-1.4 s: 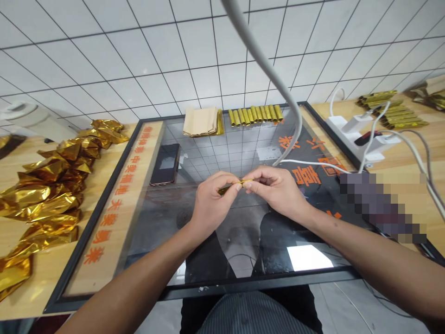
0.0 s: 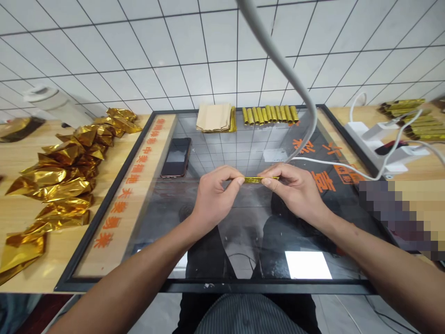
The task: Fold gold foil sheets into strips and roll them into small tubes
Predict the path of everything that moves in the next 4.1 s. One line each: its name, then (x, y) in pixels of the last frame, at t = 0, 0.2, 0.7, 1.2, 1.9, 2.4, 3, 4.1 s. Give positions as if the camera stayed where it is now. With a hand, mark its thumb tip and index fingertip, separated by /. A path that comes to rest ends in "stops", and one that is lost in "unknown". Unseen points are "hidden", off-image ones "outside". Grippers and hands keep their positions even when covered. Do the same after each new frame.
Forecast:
left hand: (241, 177)/(245, 184) (239, 172)/(238, 177) (249, 184)/(252, 178) (251, 186)/(259, 181) (250, 183)/(256, 182) (245, 179)/(249, 181) (241, 168)/(238, 166) (248, 182)/(251, 183)
right hand: (262, 178)/(262, 182) (258, 182)/(260, 172) (258, 181)/(260, 173) (258, 183)/(261, 175) (258, 184)/(260, 179) (262, 177)/(266, 177) (261, 180)/(263, 164) (258, 180)/(258, 176)

